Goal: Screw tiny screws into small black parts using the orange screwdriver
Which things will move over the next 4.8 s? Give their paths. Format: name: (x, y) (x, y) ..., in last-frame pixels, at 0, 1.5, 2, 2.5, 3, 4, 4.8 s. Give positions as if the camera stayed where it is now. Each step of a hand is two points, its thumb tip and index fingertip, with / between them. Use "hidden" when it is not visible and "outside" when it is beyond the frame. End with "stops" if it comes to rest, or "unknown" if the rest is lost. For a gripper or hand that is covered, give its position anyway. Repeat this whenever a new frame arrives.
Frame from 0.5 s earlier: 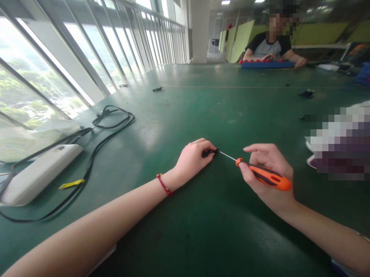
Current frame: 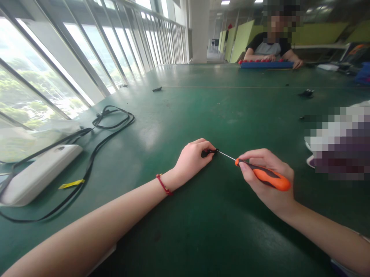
orange and black screwdriver: (258, 172) (258, 171) (258, 172) (257, 162) (258, 172) stops
right hand: (239, 165)/(241, 161) (239, 165)/(242, 156) (241, 164)/(243, 160) (242, 163)/(247, 151) (242, 164)/(248, 148) (240, 164)/(242, 158) (239, 164)/(241, 162)

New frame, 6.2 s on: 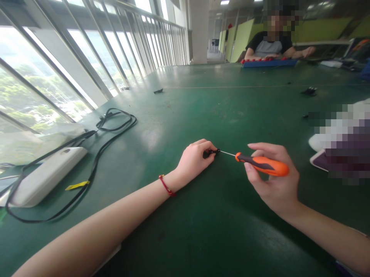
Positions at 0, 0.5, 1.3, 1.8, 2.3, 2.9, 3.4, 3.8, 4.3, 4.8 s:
orange and black screwdriver: (258, 162) (258, 164) (257, 160) (261, 171) (259, 173) (259, 160) (261, 165) (260, 162) (258, 174) (259, 172)
right hand: (246, 164)/(249, 150) (244, 164)/(251, 146) (244, 163)/(252, 145) (242, 163)/(253, 144) (238, 165)/(242, 159) (245, 162)/(249, 151) (243, 163)/(254, 142) (245, 163)/(252, 145) (242, 166)/(247, 148) (239, 166)/(242, 156)

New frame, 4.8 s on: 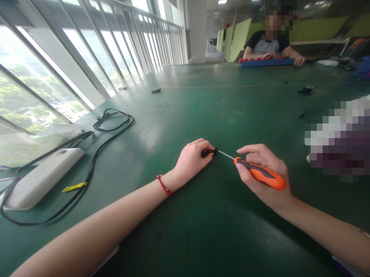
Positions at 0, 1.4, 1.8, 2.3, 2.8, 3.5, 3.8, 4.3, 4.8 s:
orange and black screwdriver: (256, 171) (256, 170) (256, 171) (255, 168) (255, 158) (254, 168) (256, 171) (256, 169) (252, 160)
right hand: (236, 165)/(239, 155) (237, 164)/(239, 162) (237, 164)/(239, 158) (238, 162)/(241, 155) (242, 162)/(249, 145) (239, 164)/(241, 155) (237, 165)/(238, 159) (239, 161)/(238, 160) (240, 161)/(235, 154)

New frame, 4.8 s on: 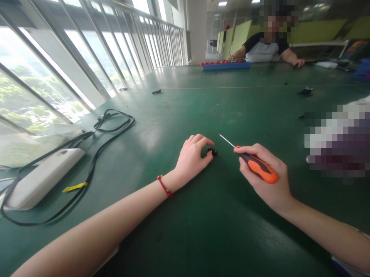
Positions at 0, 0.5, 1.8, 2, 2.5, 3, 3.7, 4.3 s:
orange and black screwdriver: (252, 161) (259, 161) (249, 166) (247, 167) (256, 167) (254, 165) (252, 166) (250, 168)
small black part: (212, 152) (211, 152) (213, 153) (213, 152) (217, 151) (218, 151) (175, 129) (123, 140)
left hand: (210, 152)/(213, 147) (212, 153)/(214, 153) (214, 152)/(215, 153) (213, 150)/(214, 151) (214, 150)/(215, 151) (217, 156)/(218, 156) (174, 133)/(175, 133) (119, 140)/(116, 139)
right hand: (241, 162)/(235, 155) (240, 160)/(240, 160) (234, 166)/(232, 164) (233, 168)/(232, 167) (242, 165)/(240, 167) (240, 163)/(239, 164) (238, 165)/(237, 167) (237, 166)/(235, 166)

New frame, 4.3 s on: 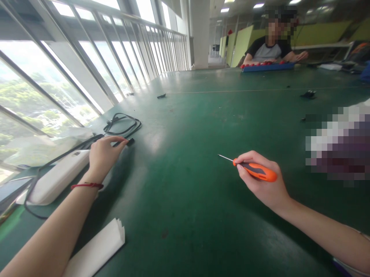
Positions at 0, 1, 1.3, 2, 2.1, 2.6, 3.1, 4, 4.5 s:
small black part: (130, 142) (130, 141) (130, 141) (130, 141) (130, 141) (131, 141) (189, 142) (209, 152) (210, 152)
left hand: (127, 141)/(124, 141) (129, 140)/(126, 140) (129, 140)/(126, 140) (130, 140)/(125, 141) (130, 140)/(125, 141) (132, 142)/(127, 142) (189, 144)/(189, 142) (212, 153)/(215, 152) (212, 154)/(215, 153)

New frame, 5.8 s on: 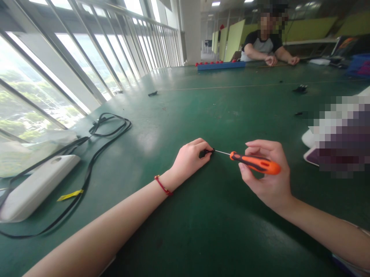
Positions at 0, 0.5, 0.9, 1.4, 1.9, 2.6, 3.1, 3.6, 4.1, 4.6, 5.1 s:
orange and black screwdriver: (251, 161) (252, 168) (252, 168) (251, 168) (250, 158) (251, 164) (250, 168) (249, 170) (251, 168) (251, 153) (252, 157)
right hand: (240, 164)/(247, 147) (237, 165)/(241, 153) (237, 165)/(239, 160) (238, 166)/(240, 160) (241, 164)/(249, 144) (240, 164)/(241, 154) (238, 167)/(244, 147) (235, 169)/(238, 151) (240, 165)/(239, 153) (241, 159)/(248, 140) (240, 155)/(246, 136)

